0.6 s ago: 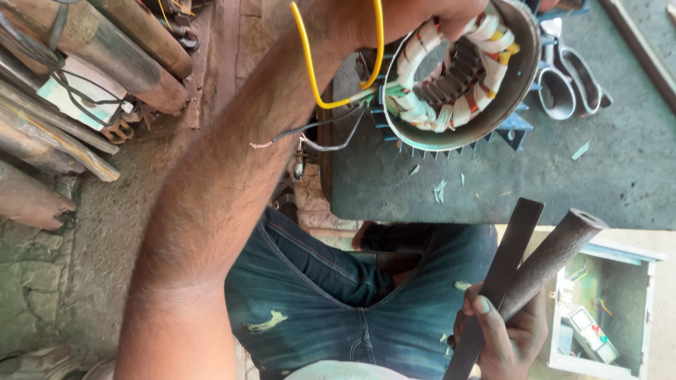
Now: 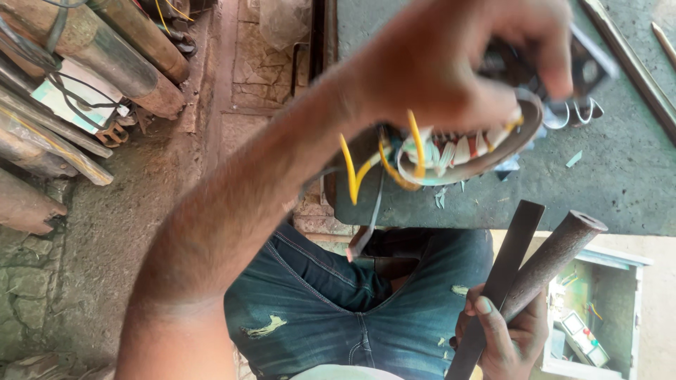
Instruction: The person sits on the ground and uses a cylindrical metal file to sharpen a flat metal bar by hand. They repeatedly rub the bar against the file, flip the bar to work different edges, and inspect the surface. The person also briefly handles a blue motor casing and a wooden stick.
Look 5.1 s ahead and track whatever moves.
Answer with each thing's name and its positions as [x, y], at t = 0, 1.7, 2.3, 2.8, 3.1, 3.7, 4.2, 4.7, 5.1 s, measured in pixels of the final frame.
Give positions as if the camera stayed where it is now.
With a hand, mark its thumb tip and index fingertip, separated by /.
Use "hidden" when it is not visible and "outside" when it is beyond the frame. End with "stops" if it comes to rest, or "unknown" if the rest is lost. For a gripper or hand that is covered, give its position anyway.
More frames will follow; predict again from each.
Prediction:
blue finned motor casing: [481, 121] [498, 88] [498, 88] [498, 88] [498, 88] [498, 88] [498, 88] [498, 88] [510, 81]
flat metal bar: [499, 287] [622, 176] hidden hidden hidden [618, 103] stops
dark cylindrical metal rod: [544, 268] [654, 62] hidden hidden hidden [635, 45] [636, 64] [637, 101] [629, 100]
teal metal tool drawer: [319, 74] [319, 74] [322, 80] [289, 71] [270, 71] stops
wooden stick with blackened tip: hidden hidden hidden [308, 137] [308, 137] [302, 129] [349, 181] [389, 198] [458, 233]
left hand: [491, 105]/[538, 85] [355, 11]/outside [368, 127]/[335, 59] [297, 106]/[303, 55] [308, 113]/[321, 106] [285, 139]/[274, 134] [292, 207]/[314, 215] [348, 225]/[356, 236] [421, 254]/[438, 263]
right hand: [483, 299]/[500, 281] [543, 131]/[574, 104] [459, 128]/[470, 101] [475, 114]/[486, 84] [482, 105]/[492, 75] [594, 100]/[624, 67] outside [503, 160]/[650, 117] [537, 155]/[622, 124]

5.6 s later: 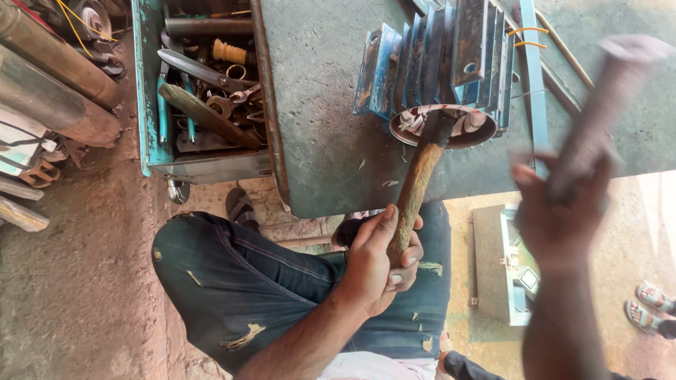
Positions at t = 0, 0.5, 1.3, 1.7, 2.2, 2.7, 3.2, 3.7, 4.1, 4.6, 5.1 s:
blue finned motor casing: [441, 72] [441, 72] [441, 72] [441, 72] [439, 84] [434, 83] [430, 82] [430, 82] [430, 82] [430, 82] [414, 67]
dark cylindrical metal rod: [600, 116] [491, 175] [583, 169] [471, 174] [536, 86] [498, 81] [402, 188] [560, 247] [449, 218] [542, 235] [537, 245]
wooden stick with blackened tip: [418, 185] [409, 177] [407, 179] [408, 183] [392, 258] [399, 182] [394, 178] [391, 184] [396, 219] [468, 276] [481, 278]
left hand: [389, 208]/[418, 225] [386, 203]/[416, 219] [380, 203]/[410, 218] [380, 207]/[411, 226] [360, 277]/[376, 292] [369, 211]/[375, 221] [350, 201]/[363, 213] [344, 199]/[357, 216] [350, 235]/[362, 241] [356, 118]/[350, 126] [417, 16]/[403, 10]
right hand: [524, 172]/[583, 148] [503, 211]/[518, 185] [542, 194]/[587, 183] [486, 212]/[502, 189] [467, 127]/[524, 101] [451, 131]/[512, 90] [401, 228]/[417, 211] [453, 243]/[466, 230] [404, 248]/[421, 234] [468, 264]/[465, 244] [468, 266]/[479, 247]

